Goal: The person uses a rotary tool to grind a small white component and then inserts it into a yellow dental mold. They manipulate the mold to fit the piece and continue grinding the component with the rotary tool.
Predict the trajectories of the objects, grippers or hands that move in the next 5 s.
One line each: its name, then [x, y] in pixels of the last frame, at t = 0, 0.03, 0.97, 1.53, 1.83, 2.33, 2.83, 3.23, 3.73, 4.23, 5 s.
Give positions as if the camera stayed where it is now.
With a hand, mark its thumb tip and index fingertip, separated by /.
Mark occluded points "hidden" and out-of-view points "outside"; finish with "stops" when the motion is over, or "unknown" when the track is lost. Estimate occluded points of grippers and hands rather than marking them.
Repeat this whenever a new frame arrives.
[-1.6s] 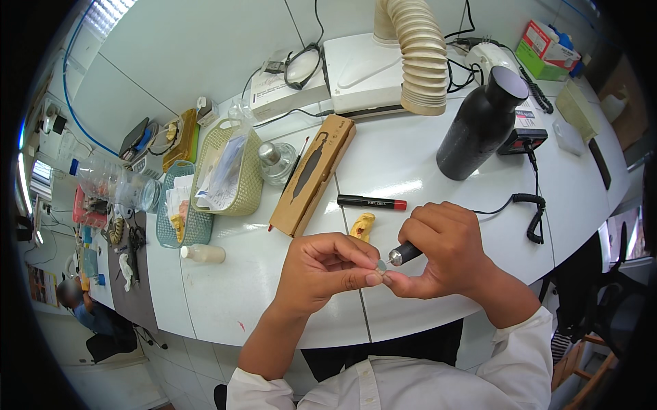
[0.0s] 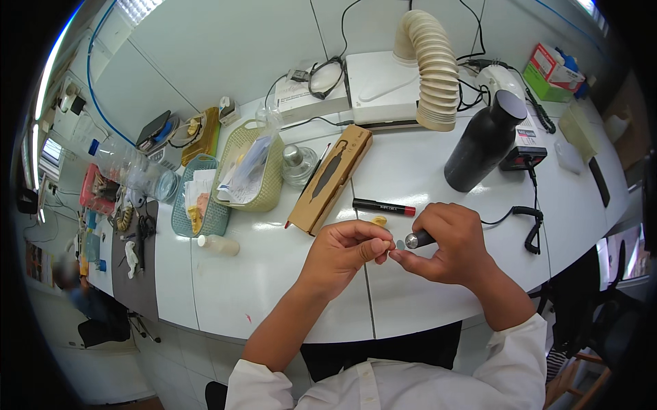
black rotary tool handpiece: [421, 238] [419, 239] [411, 246] [409, 246] [409, 245] [410, 247] [412, 239] [410, 246] stops
right hand: [398, 254]/[426, 238] [396, 254]/[424, 238] [394, 259]/[422, 239] [392, 260]/[421, 239] stops

